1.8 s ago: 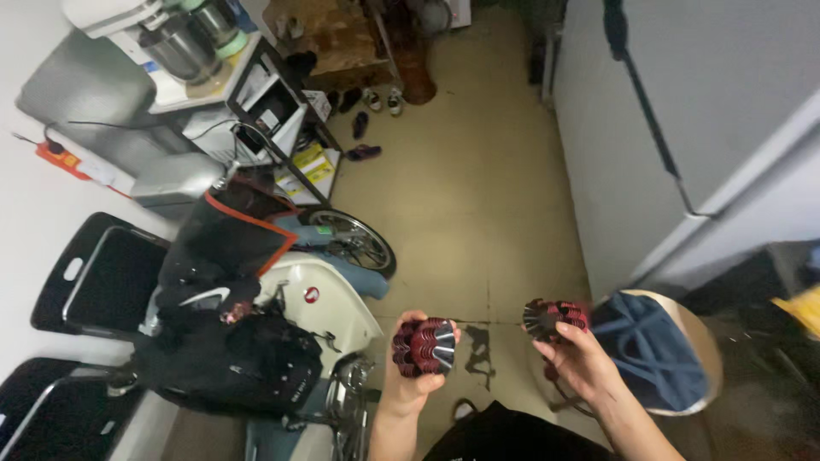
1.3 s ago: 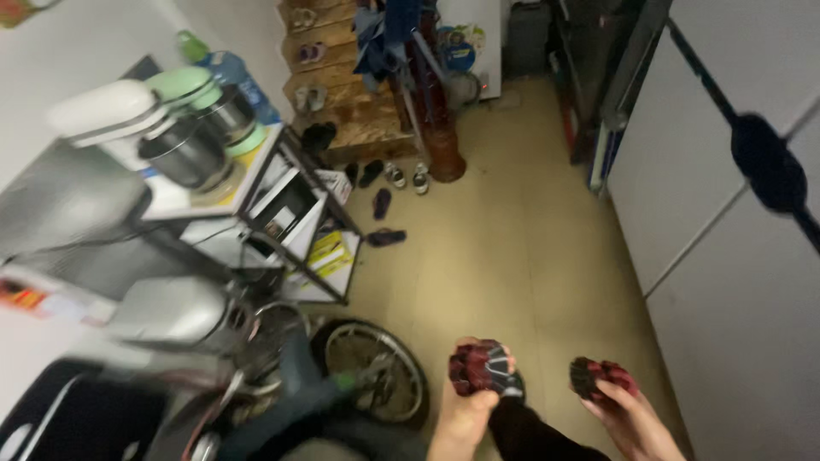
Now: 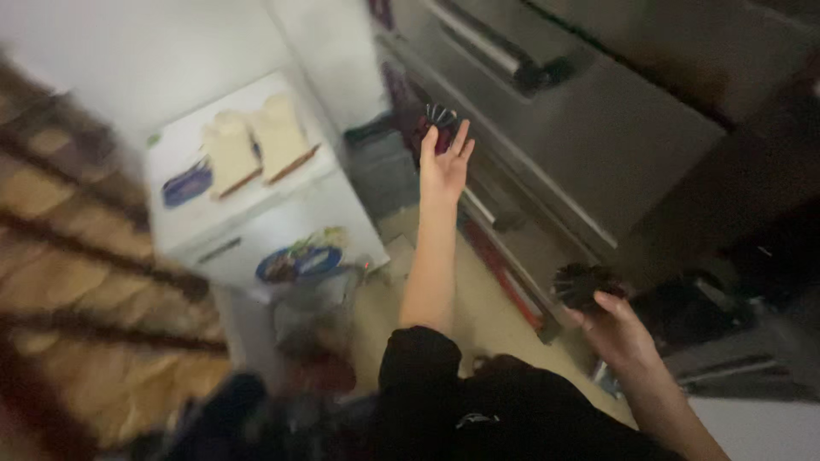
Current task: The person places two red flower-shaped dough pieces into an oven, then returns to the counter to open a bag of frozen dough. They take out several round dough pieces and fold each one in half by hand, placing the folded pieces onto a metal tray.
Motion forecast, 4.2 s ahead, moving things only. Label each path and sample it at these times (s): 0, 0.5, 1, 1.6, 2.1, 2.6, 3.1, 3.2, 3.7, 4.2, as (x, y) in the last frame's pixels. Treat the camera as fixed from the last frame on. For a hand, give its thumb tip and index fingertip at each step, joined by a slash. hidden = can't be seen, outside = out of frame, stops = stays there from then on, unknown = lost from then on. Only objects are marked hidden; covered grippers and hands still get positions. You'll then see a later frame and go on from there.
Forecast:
stack of red fluted molds: (438, 127) (468, 29) (430, 153) (400, 194) (350, 221) (355, 217) (358, 219) (359, 219) (374, 189) (422, 130)
stack of red fluted molds: (587, 286) (586, 222) (580, 168) (573, 113) (571, 93) (569, 76) (560, 45) (560, 45) hidden hidden
steel oven door with window: (551, 96) (500, 67) (490, 121) (440, 131) stops
left hand: (429, 117)/(438, 100) (461, 18)/outside (449, 146)/(461, 136) (402, 195)/(414, 184) (365, 211)/(376, 206) (365, 208)/(377, 206) (369, 203)/(381, 207) (367, 204)/(380, 208) (376, 202)/(386, 178) (427, 142)/(443, 130)
right hand: (599, 298)/(586, 284) (589, 238)/(591, 231) (566, 238)/(573, 228) (548, 120)/(597, 96) (526, 40)/(552, 39) (547, 88)/(580, 71) (575, 43)/(596, 31) (564, 38)/(581, 28) (555, 27)/(577, 18) (430, 153)/(419, 106)

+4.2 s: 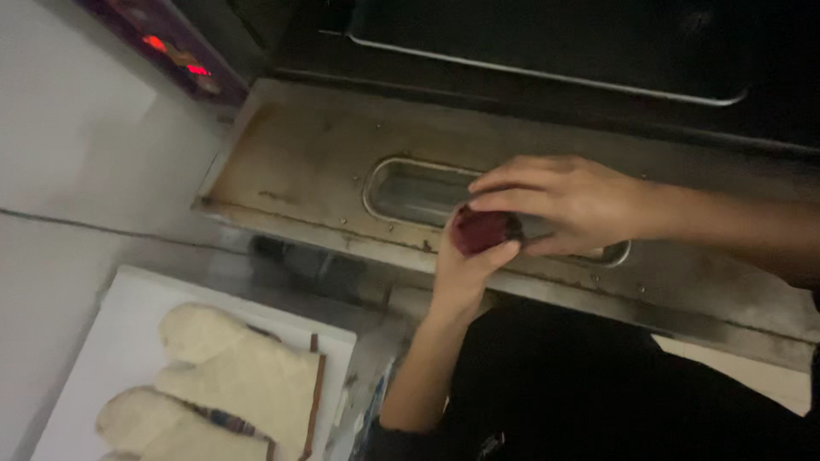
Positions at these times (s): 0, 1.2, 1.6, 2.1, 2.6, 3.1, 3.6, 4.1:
stack of red fluted molds: (484, 232) (561, 155) (579, 14) (569, 26) hidden hidden hidden hidden
steel oven door with window: (493, 209) (493, 209) (493, 209) (493, 209) (493, 209) (493, 209) (493, 209) (479, 177)
left hand: (514, 246)/(499, 205) (547, 138)/(552, 124) outside outside outside (509, 109)/(499, 106) (403, 270)/(422, 254) (391, 229)/(426, 210)
right hand: (529, 257)/(473, 206) (576, 186)/(570, 123) (559, 22)/outside (569, 37)/outside outside (568, 46)/(587, 7) (502, 318)/(487, 302) (581, 283)/(580, 267)

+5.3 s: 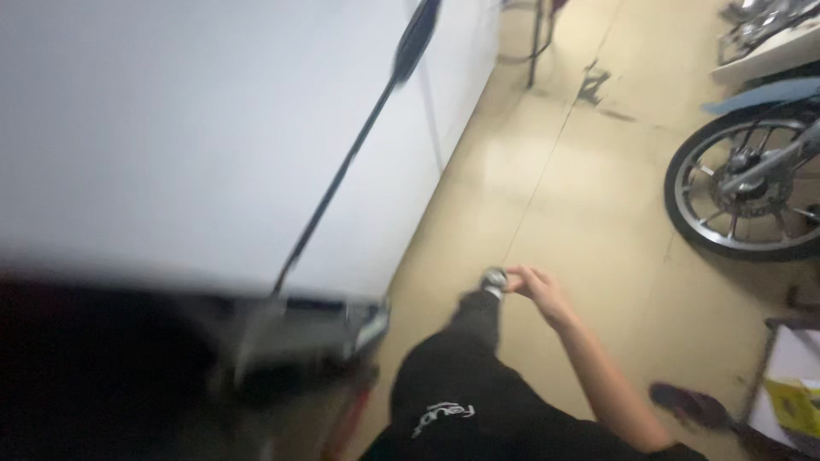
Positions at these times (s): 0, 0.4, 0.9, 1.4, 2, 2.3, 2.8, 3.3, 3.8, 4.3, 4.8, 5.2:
left hand: (361, 420)/(345, 407) (544, 66)/(544, 32) outside outside outside outside outside outside outside outside outside outside
right hand: (510, 248)/(488, 251) (708, 162)/(708, 148) outside outside outside outside outside outside outside outside outside outside

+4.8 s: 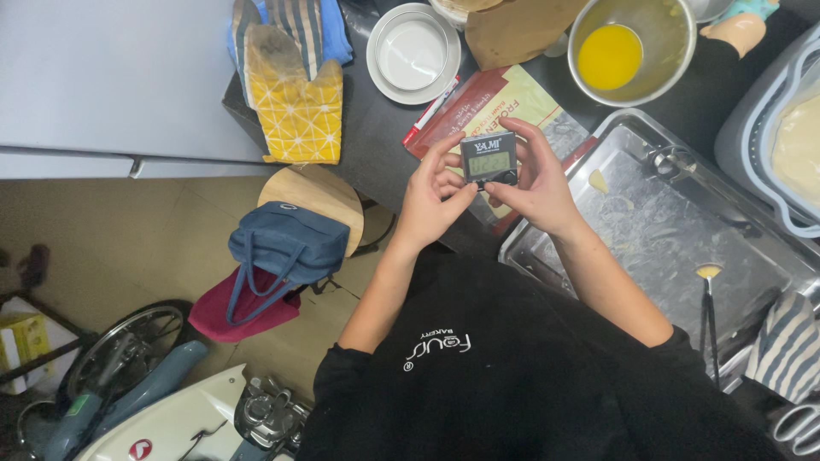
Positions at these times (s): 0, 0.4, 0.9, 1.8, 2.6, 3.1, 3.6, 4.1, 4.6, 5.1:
small black digital timer: (489, 160) (467, 171) (384, 146) (407, 137) stops
striped oven mitt: (787, 346) (787, 346) (787, 346) (787, 346) outside outside stops
large steel tray: (653, 243) (653, 243) (653, 243) (653, 243) (677, 241) (701, 257) (722, 279) (754, 310) stops
red and cream frozen dough pouch: (506, 109) (506, 109) (506, 109) (540, 138) (556, 134) (556, 134) (538, 138) (598, 179) (549, 176) (582, 185)
left hand: (473, 189)/(461, 135) (447, 175)/(445, 148) (372, 141)/(364, 121) (510, 166)/(515, 148) (551, 216)/(555, 190) (566, 244)/(572, 218) (559, 212)/(560, 188) (543, 172)/(538, 178) (495, 170)/(495, 177) (528, 183)/(532, 184)
right hand: (487, 189)/(501, 120) (476, 195)/(483, 134) (490, 236)/(481, 217) (644, 243)/(646, 239) outside outside outside (625, 225)/(646, 190) (550, 236)/(565, 196) (542, 232)/(557, 194)

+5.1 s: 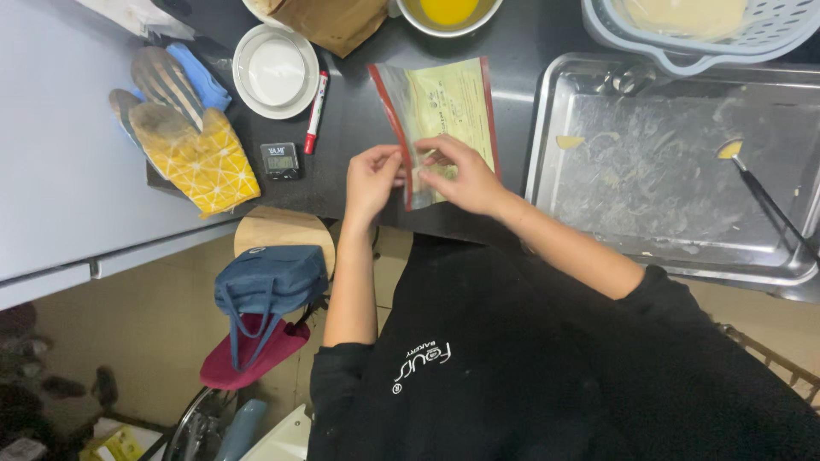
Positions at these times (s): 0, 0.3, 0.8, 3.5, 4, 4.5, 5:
red and cream frozen dough pouch: (436, 128) (450, 127) (449, 125) (416, 122) stops
left hand: (399, 148)/(408, 147) (424, 133)/(427, 128) (419, 134)/(413, 132) outside (754, 74)/(745, 70) (775, 71)/(766, 64) (778, 70)/(773, 67)
right hand: (421, 186)/(415, 146) (435, 168)/(433, 121) (451, 160)/(444, 132) outside (774, 60)/(753, 74) (770, 72)/(759, 71) (772, 74)/(762, 74)

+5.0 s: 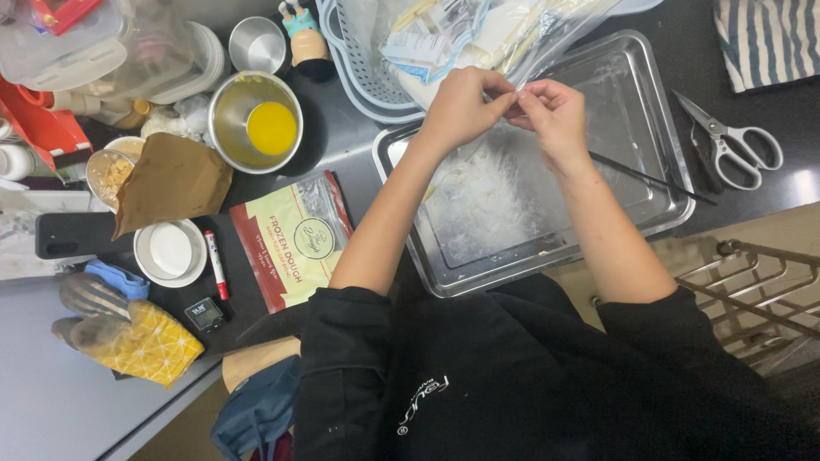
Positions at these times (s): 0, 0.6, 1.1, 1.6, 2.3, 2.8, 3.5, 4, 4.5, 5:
clear zip bag of dough packets: (487, 38) (487, 39) (487, 40) (485, 42) (484, 42) (478, 46) (478, 45) (474, 56) stops
left hand: (511, 97)/(512, 92) (508, 97)/(508, 96) (505, 99)/(502, 97) (507, 100)/(501, 99) (513, 100)/(502, 100) (505, 98)/(501, 98) (500, 95)/(498, 97) (500, 119)/(494, 115) (496, 119)/(493, 117) (494, 118)/(482, 116)
right hand: (522, 92)/(517, 93) (524, 85)/(524, 85) (515, 98)/(514, 96) (516, 96)/(511, 95) (515, 94)/(512, 93) (510, 98)/(508, 98) (501, 115)/(504, 113) stops

